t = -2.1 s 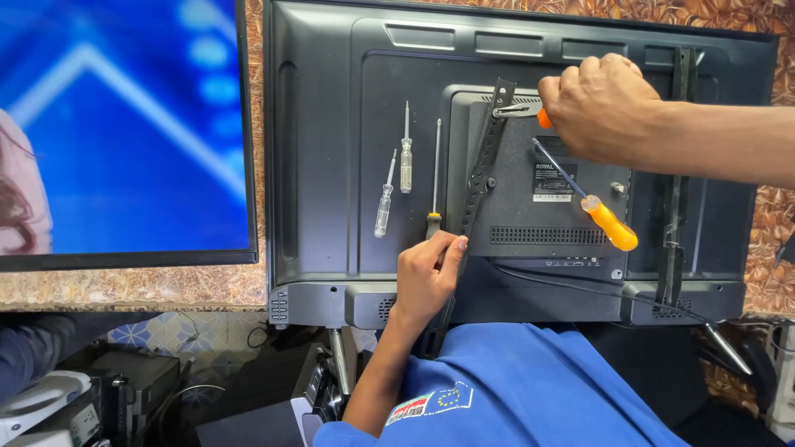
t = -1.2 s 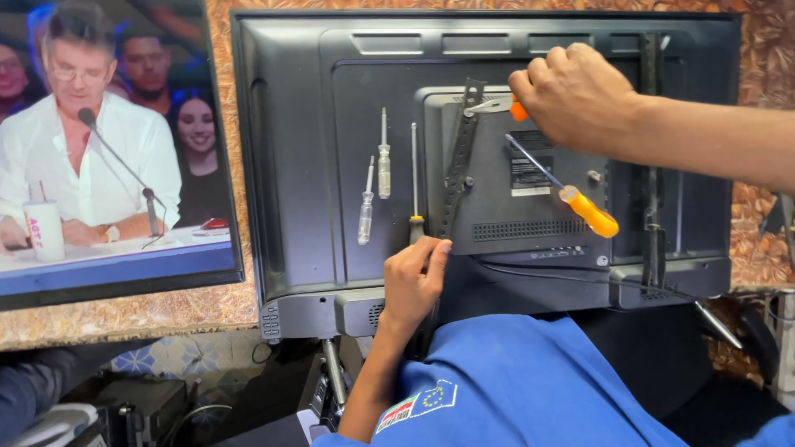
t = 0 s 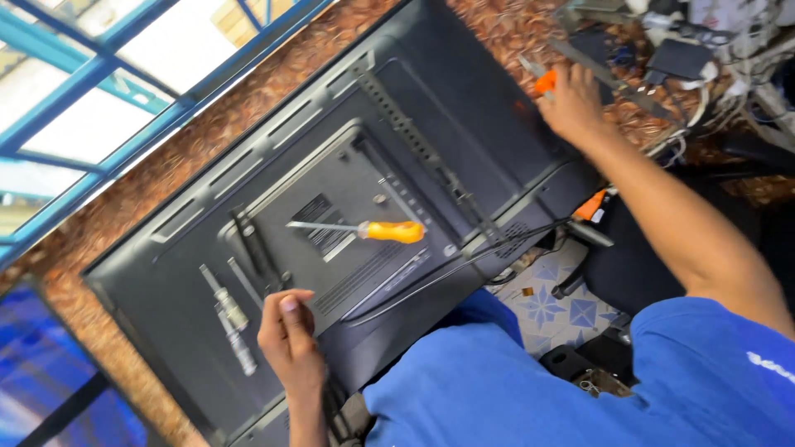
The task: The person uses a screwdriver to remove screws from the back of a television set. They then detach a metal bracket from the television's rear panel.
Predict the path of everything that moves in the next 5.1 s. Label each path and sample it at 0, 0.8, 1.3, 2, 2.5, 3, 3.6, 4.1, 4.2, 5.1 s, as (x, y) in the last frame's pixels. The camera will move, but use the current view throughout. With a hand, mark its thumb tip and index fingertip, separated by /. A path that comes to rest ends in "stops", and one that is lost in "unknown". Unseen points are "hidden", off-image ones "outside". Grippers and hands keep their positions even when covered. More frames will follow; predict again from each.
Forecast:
orange-yellow handled screwdriver: (364, 230) (364, 230) (364, 230) (364, 230) (352, 232) (213, 238) (190, 227) (187, 226) (184, 227) (209, 225)
black perforated metal bracket: (281, 304) (443, 93) (443, 93) (443, 93) (443, 93) (306, 300) (309, 297) (318, 292) (317, 292) (343, 279)
left hand: (284, 298)/(313, 301) outside outside (187, 239)/(216, 202) (159, 372)/(168, 355) (220, 245)/(222, 233) (194, 231)/(203, 213) (214, 215)/(213, 203) (213, 216)/(211, 203) (206, 215)/(215, 202)
right hand: (539, 101)/(556, 69) (627, 162)/(619, 150) (612, 151)/(597, 145) (532, 202)/(515, 190) (378, 241)/(368, 220) (209, 225)/(210, 213) (173, 210)/(179, 198) (166, 208)/(170, 195) (163, 209)/(168, 198) (206, 232)/(230, 221)

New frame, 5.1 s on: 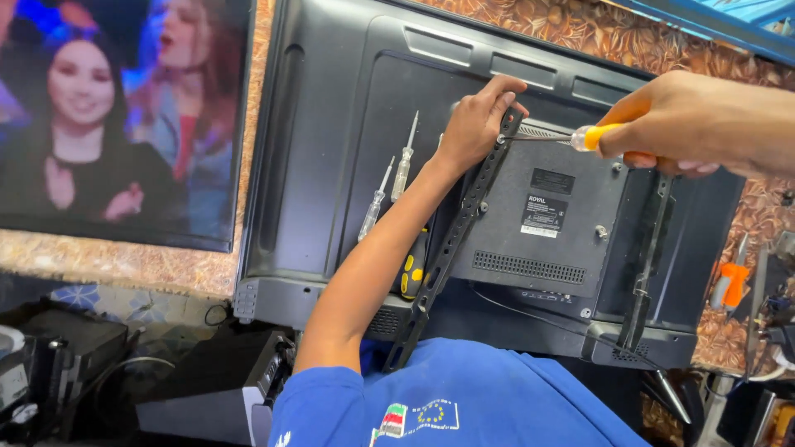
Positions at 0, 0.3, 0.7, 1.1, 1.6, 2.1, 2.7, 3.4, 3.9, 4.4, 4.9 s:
orange-yellow handled screwdriver: (584, 139) (583, 129) (567, 143) (524, 124) (613, 182) outside (714, 256) (719, 260) (731, 258) (755, 301) (669, 303)
black perforated metal bracket: (457, 233) (459, 231) (455, 234) (449, 234) (441, 234) (434, 240) (434, 241) (422, 214) (432, 220) (427, 214) (421, 216)
left hand: (510, 94)/(524, 91) (509, 90)/(518, 92) (504, 93)/(514, 95) (500, 92)/(512, 94) (500, 85)/(516, 89) (506, 90)/(521, 92) (499, 145)/(506, 124) (465, 190)/(463, 146) (479, 190)/(471, 147) (467, 232)/(455, 192) (423, 261)/(412, 231)
right hand: (593, 149)/(600, 157) (589, 138)/(598, 132) (637, 152)/(588, 122) (569, 112)/(592, 119) (627, 208)/(637, 177) outside (710, 265)/(715, 262) (714, 269)/(717, 272) (723, 270)/(743, 268) (793, 345)/(774, 326) (726, 335)/(746, 322)

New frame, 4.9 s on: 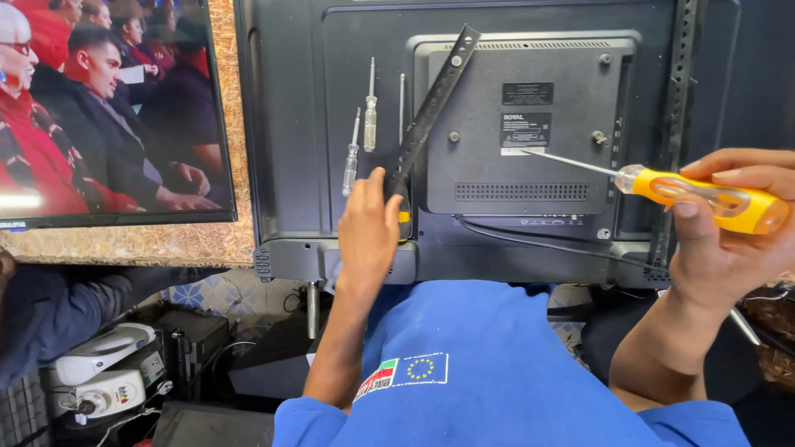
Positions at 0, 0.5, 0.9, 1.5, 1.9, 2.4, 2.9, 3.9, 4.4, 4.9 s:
orange-yellow handled screwdriver: (634, 180) (711, 120) outside outside outside outside outside outside outside outside
black perforated metal bracket: (405, 161) (427, 160) (427, 157) (421, 171) (422, 166) (424, 154) (422, 161) (419, 172) (425, 165) (426, 164)
left hand: (398, 199)/(382, 171) (416, 216)/(403, 181) (419, 214)/(404, 197) (417, 225)/(394, 223) (417, 223)/(396, 219) (420, 210)/(400, 206) (421, 211)/(397, 213) (423, 212)/(400, 210) stops
right hand: (688, 197)/(728, 181) (783, 105)/(782, 101) outside outside outside outside outside outside outside outside

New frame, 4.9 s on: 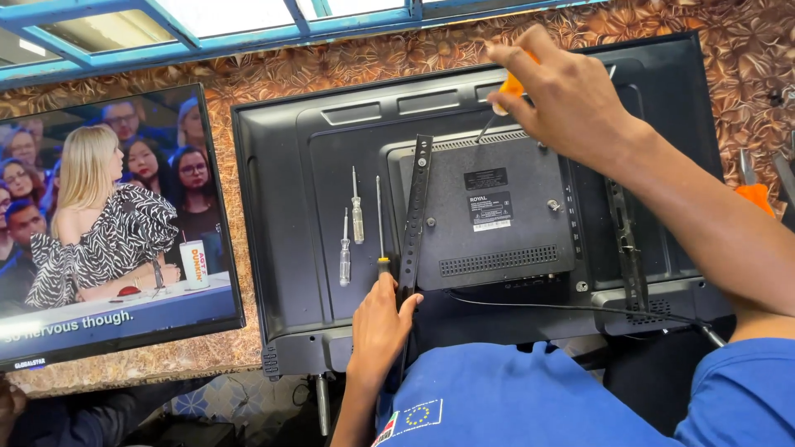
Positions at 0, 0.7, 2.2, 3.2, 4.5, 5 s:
orange-yellow handled screwdriver: (503, 102) (537, 112) (648, 217) (615, 202) (636, 205) (632, 215)
left hand: (417, 296)/(396, 295) (412, 281)/(390, 278) (440, 293)/(449, 296) (409, 295)/(419, 298) (421, 294)/(432, 296) (418, 293)/(429, 295)
right hand: (489, 99)/(492, 55) (578, 93)/(568, 78) (688, 219)/(686, 211) (644, 194)/(656, 199) (635, 206)/(664, 193) (663, 205)/(650, 202)

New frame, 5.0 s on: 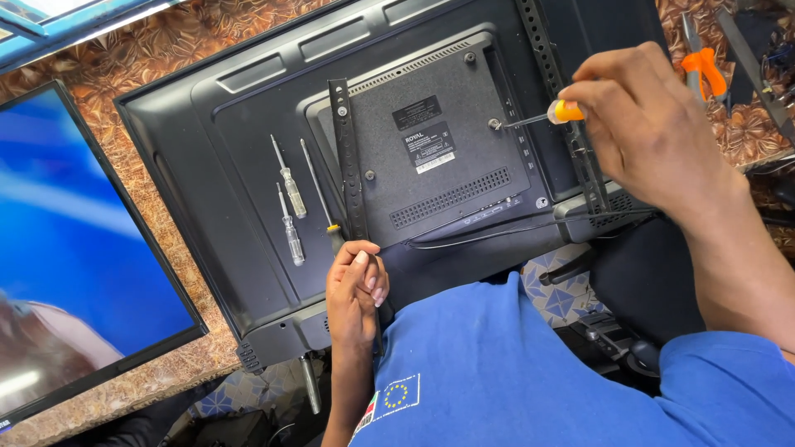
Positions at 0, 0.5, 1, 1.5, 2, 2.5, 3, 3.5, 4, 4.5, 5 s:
orange-yellow handled screwdriver: (559, 113) (555, 112) (571, 102) (577, 111) (514, 249) (516, 204) (498, 226) (476, 234) (484, 229) (483, 229) (512, 219)
left hand: (364, 254)/(377, 253) (364, 255)/(376, 254) (365, 256)/(377, 255) (373, 254)/(384, 255) (424, 251)/(445, 290) (411, 247)/(426, 271) (457, 258)/(464, 274) (466, 231)/(473, 206) (483, 222)/(480, 224) (465, 218)/(472, 207) (483, 218)/(471, 208)
right hand: (589, 93)/(574, 92) (629, 116)/(567, 96) (574, 100)/(596, 52) (613, 95)/(604, 77) (567, 236)/(570, 232) (554, 197)/(555, 198) (518, 242)/(510, 214) (526, 243)/(478, 258) (534, 233)/(514, 248) (529, 253)/(472, 244) (487, 259)/(467, 216)

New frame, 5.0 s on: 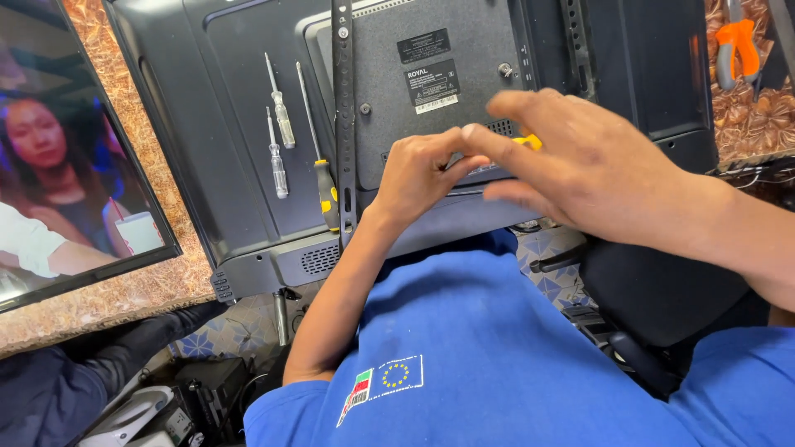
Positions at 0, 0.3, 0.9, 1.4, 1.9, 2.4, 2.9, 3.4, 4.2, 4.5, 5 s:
orange-yellow handled screwdriver: (519, 144) (499, 161) (484, 158) (488, 158) (497, 153) (535, 148) (588, 144) (594, 142) (634, 147) (637, 148) (614, 171)
left hand: (487, 160)/(476, 149) (459, 172)/(467, 171) (467, 161)/(469, 159) (487, 161)/(467, 158) (490, 172)/(489, 143) (432, 138)/(437, 153) (424, 177)/(450, 170) (454, 160)/(447, 166) stops
right hand: (486, 190)/(471, 134) (496, 200)/(468, 174) (477, 218)/(477, 126) (478, 189)/(495, 148) (533, 166)/(500, 160) (565, 159)/(567, 145) (623, 142)/(624, 126) (630, 138)/(634, 127) (670, 142)/(676, 132) (677, 142)/(683, 139) (613, 187)/(652, 177)

